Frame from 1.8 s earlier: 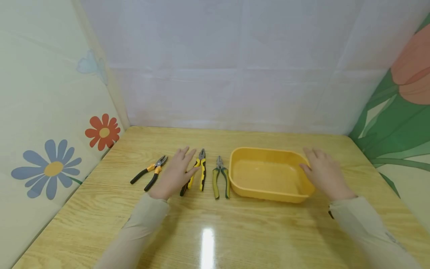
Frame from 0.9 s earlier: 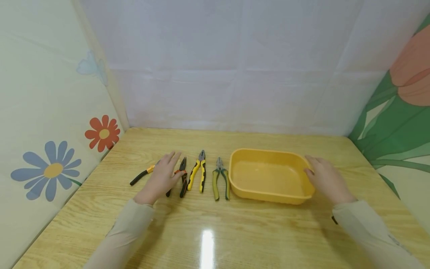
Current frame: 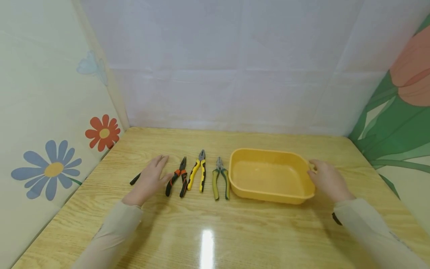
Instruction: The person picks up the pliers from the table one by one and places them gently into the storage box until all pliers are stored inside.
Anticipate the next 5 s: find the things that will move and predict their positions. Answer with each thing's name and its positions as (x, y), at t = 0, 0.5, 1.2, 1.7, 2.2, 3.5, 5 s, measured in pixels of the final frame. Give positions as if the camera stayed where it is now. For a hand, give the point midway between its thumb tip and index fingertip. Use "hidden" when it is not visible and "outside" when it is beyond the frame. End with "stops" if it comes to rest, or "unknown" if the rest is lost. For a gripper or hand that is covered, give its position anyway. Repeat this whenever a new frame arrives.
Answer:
pliers with black and orange handles: (136, 179) (136, 179) (136, 179) (136, 179) (136, 179) (154, 170) (168, 165)
left hand: (171, 166) (163, 166) (157, 169) (156, 173) (159, 175) (159, 173) (169, 170)

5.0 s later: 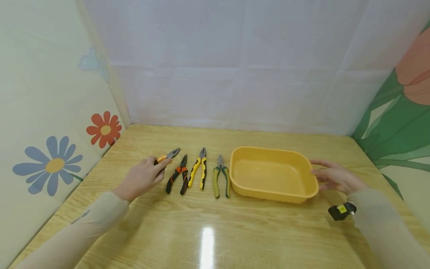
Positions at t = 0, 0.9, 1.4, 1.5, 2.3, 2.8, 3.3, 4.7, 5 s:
pliers with black and orange handles: (163, 159) (176, 160) (182, 161) (183, 161) (191, 165) (196, 167) (201, 167) (215, 167) (219, 167)
left hand: (170, 167) (181, 170) (186, 171) (187, 171) (195, 175) (201, 175) (205, 176) (220, 177) (224, 177)

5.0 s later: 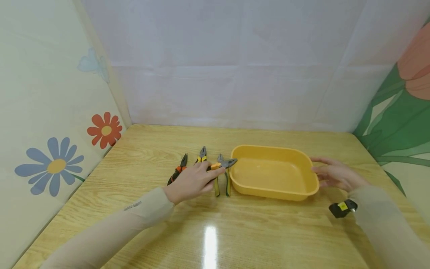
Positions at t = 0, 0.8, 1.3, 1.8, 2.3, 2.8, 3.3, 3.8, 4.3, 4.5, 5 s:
pliers with black and orange handles: (218, 166) (225, 165) (231, 163) (235, 164) (241, 164) (246, 165) (251, 165) (255, 166) (259, 167) (261, 167) (267, 169)
left hand: (223, 175) (230, 175) (237, 173) (241, 174) (247, 174) (253, 175) (258, 176) (262, 177) (267, 177) (269, 176) (276, 179)

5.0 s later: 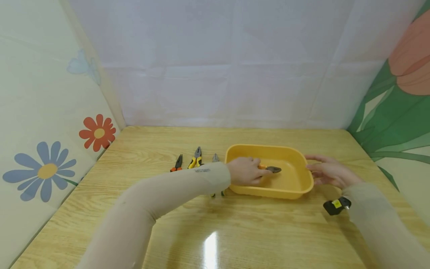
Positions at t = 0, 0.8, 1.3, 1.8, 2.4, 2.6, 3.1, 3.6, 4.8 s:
left hand: (272, 177) (268, 182) (263, 172) (251, 170) (243, 171) (238, 172) (228, 174) (220, 176) (197, 181)

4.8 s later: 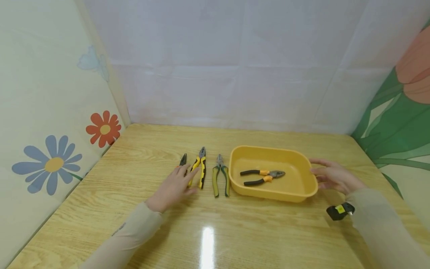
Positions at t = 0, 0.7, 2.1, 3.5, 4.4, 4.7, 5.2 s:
black and red needle-nose pliers: (183, 161) (183, 161) (178, 167) (180, 161) (188, 160) (191, 161) (203, 162)
left hand: (201, 180) (192, 181) (186, 175) (185, 171) (193, 170) (195, 172) (205, 174)

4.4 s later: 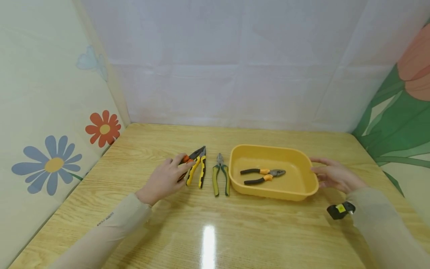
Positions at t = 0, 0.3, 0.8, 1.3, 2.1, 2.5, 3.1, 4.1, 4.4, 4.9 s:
black and red needle-nose pliers: (187, 160) (191, 161) (201, 162) (209, 163) (223, 162) (227, 160) (235, 159) (247, 157) (249, 157) (253, 158)
left hand: (192, 170) (195, 172) (205, 173) (212, 174) (225, 173) (231, 171) (237, 169) (251, 168) (253, 169) (258, 169)

